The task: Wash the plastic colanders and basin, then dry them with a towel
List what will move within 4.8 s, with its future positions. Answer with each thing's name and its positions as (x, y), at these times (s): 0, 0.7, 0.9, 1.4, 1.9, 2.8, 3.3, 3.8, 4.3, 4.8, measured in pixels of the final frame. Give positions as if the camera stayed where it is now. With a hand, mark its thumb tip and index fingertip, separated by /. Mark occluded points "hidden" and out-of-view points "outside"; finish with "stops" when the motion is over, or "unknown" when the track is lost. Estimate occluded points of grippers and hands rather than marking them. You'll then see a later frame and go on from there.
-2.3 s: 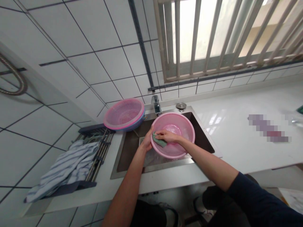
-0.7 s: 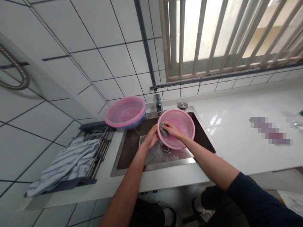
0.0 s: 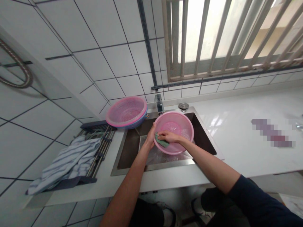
green scouring cloth: (161, 141) (160, 139) (164, 130) (165, 130) (164, 135) (160, 137) (161, 141) (166, 128) (163, 135) (164, 142)
right hand: (157, 137)/(159, 138) (156, 137)/(158, 139) (162, 125)/(162, 127) (162, 125)/(163, 127) (160, 130)/(161, 132) (157, 134)/(159, 136) (158, 139)/(159, 140) (164, 123)/(165, 125) (160, 130)/(161, 132) (159, 141)/(160, 143)

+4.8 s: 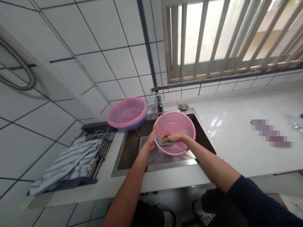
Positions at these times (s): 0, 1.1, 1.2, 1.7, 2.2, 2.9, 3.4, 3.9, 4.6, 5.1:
green scouring cloth: (164, 143) (167, 147) (166, 146) (166, 147) (163, 140) (162, 141) (164, 143) (163, 141) (166, 133) (166, 133)
right hand: (159, 142)/(160, 144) (163, 147)/(164, 148) (161, 144)/(162, 145) (160, 147)/(162, 147) (159, 137)/(160, 138) (158, 139)/(159, 140) (159, 140)/(160, 141) (158, 134)/(160, 135) (163, 124)/(165, 127) (163, 125)/(164, 128)

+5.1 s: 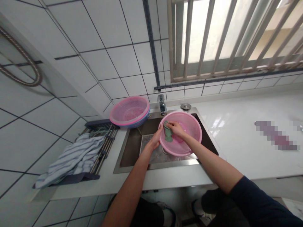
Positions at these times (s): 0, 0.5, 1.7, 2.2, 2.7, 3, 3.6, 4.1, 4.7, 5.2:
green scouring cloth: (168, 132) (165, 137) (168, 131) (165, 135) (166, 132) (167, 131) (165, 134) (163, 135) (165, 134) (165, 134)
right hand: (165, 124)/(166, 127) (160, 134)/(161, 136) (165, 124)/(165, 126) (161, 129)/(163, 131) unknown

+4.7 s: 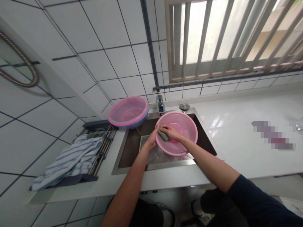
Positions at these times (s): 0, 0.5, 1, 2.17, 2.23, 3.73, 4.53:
pink plastic colander: (177, 134) (177, 135) (174, 141) hidden hidden (176, 139) (177, 136)
right hand: (160, 129)/(160, 131) (160, 129)/(161, 131) (157, 138)/(159, 140) (159, 132)/(162, 134) (158, 132)/(161, 135) (158, 134)/(161, 136) (162, 127)/(163, 130)

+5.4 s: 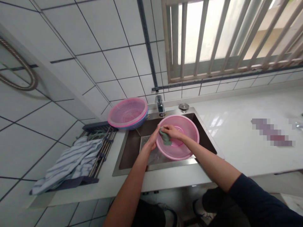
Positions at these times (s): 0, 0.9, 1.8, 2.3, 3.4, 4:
right hand: (160, 130)/(162, 133) (158, 136)/(161, 137) (157, 136)/(159, 138) (157, 135)/(160, 137) (162, 125)/(164, 128) (162, 126)/(165, 128)

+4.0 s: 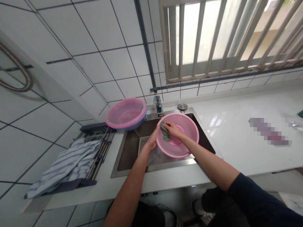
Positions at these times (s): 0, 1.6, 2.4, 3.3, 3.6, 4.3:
green scouring cloth: (165, 132) (166, 130) (162, 141) (163, 139) (164, 135) (164, 136)
right hand: (161, 126)/(163, 129) (165, 122)/(165, 124) (156, 136)/(158, 138) (157, 133)/(159, 135) (160, 127)/(161, 130) (161, 130)/(163, 134)

